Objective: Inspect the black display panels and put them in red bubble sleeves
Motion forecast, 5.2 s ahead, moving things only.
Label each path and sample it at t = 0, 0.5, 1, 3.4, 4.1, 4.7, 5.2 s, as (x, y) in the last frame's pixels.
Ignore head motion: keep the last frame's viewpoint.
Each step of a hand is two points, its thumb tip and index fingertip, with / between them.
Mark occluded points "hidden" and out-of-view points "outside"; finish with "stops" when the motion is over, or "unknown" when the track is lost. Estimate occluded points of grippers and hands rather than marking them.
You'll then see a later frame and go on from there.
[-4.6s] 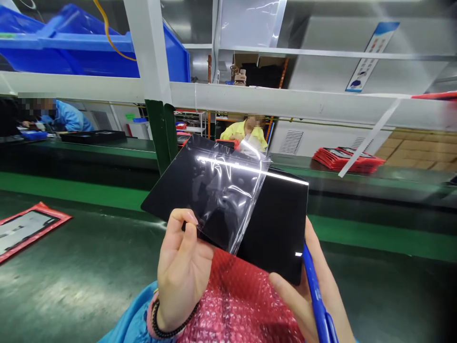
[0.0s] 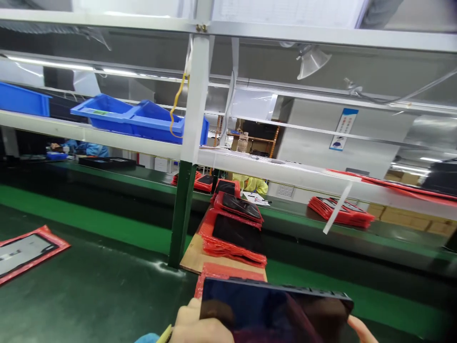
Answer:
black display panel with clear film: hidden (285, 308) (258, 301) outside outside (151, 340) (129, 341)
blue pen: hidden hidden (326, 291) (318, 300) (261, 296) outside outside
red bubble sleeve: (228, 272) (228, 272) (228, 272) (228, 272) outside outside outside

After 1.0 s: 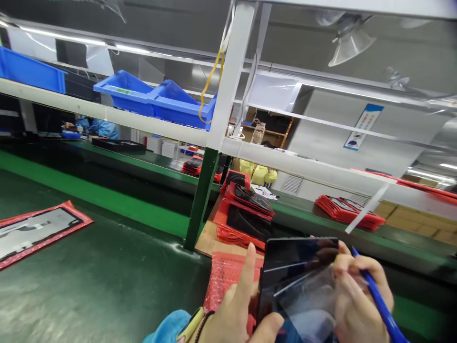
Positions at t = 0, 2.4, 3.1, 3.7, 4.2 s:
black display panel with clear film: (298, 295) (289, 332) outside (177, 314) (153, 311)
blue pen: (377, 295) (352, 300) (282, 287) outside outside
red bubble sleeve: (227, 281) (227, 281) outside (190, 334) (165, 320)
left hand: outside/(240, 245) (257, 263)/(249, 232) (236, 307)/(225, 304) (183, 297)/(180, 265) (154, 297)/(153, 275)
right hand: (336, 269)/(354, 271) (308, 262)/(313, 250) (267, 270)/(269, 262) (313, 314)/(303, 302) (308, 329)/(291, 307)

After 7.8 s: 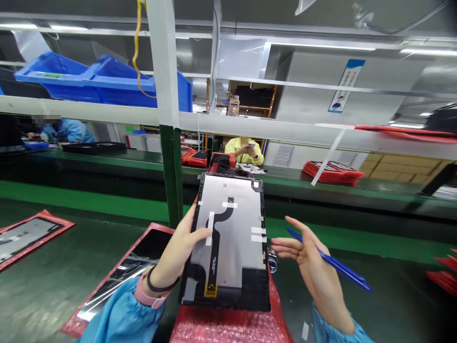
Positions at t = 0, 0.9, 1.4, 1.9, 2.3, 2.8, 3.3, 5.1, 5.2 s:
black display panel with clear film: (228, 240) (238, 239) (244, 218) (261, 241) (266, 233) (268, 238) (231, 206) (218, 233) (218, 233)
blue pen: (330, 260) (314, 268) (315, 263) (325, 267) (318, 275) (329, 284) (282, 269) (329, 298) (328, 298)
left hand: (214, 225)/(210, 202) (224, 220)/(220, 197) (223, 223)/(225, 206) (227, 234)/(257, 231) (246, 255)/(257, 265) (220, 202)/(219, 206) (189, 200)/(191, 203) (183, 198)/(184, 202) (183, 198)/(185, 202)
right hand: (302, 226)/(285, 219) (266, 235)/(273, 250) (281, 227)/(276, 219) (300, 244)/(277, 236) (291, 254)/(278, 232) (308, 260)/(288, 237) (250, 257)/(255, 218) (276, 257)/(259, 263) (275, 257)/(260, 262)

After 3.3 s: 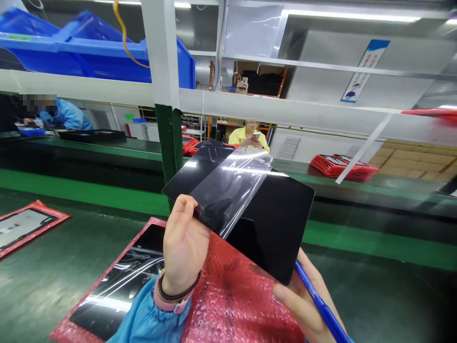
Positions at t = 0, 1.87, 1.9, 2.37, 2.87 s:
black display panel with clear film: (239, 205) (230, 236) (229, 236) (245, 266) (248, 270)
blue pen: (321, 305) outside outside (357, 328) (333, 331)
left hand: (191, 201)/(194, 205) (184, 197)/(185, 201) (184, 197)/(186, 201) (204, 208)/(210, 223) (205, 222)/(215, 246)
right hand: (273, 280)/(275, 226) (307, 281)/(280, 282) (305, 280)/(280, 280) (297, 281)/(286, 259) (275, 309)/(269, 262)

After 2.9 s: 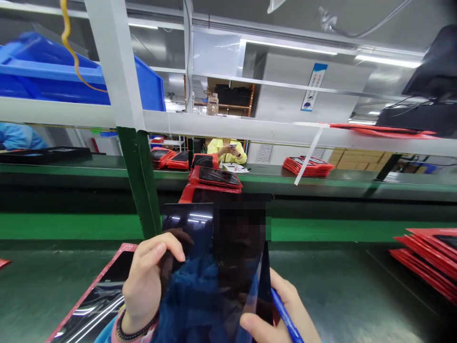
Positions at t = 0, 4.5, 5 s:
black display panel with clear film: (214, 281) (237, 280) (239, 284)
blue pen: (287, 319) (302, 257) (304, 259)
left hand: (168, 242)/(180, 264) (196, 244)/(203, 210) (205, 238)/(201, 206)
right hand: (240, 313)/(237, 268) (271, 236)/(276, 230) (269, 240)/(277, 234)

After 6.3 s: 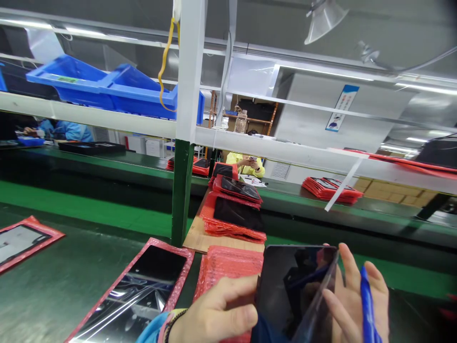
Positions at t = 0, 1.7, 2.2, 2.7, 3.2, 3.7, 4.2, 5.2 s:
black display panel with clear film: (294, 300) (314, 318) (326, 320) (320, 319) (253, 318) (250, 327) (255, 342) hidden
blue pen: (367, 305) (378, 318) (404, 323) (393, 323) (289, 274) (285, 291) (290, 294) (304, 320)
red bubble sleeve: (230, 272) (230, 272) (230, 272) (230, 272) (230, 272) outside outside hidden
right hand: (323, 282)/(362, 263) (336, 294)/(349, 265) (354, 307)/(378, 286) (343, 293)/(351, 267) (265, 266)/(270, 256) (271, 279)/(274, 259) (274, 287)/(276, 265) (296, 302)/(281, 286)

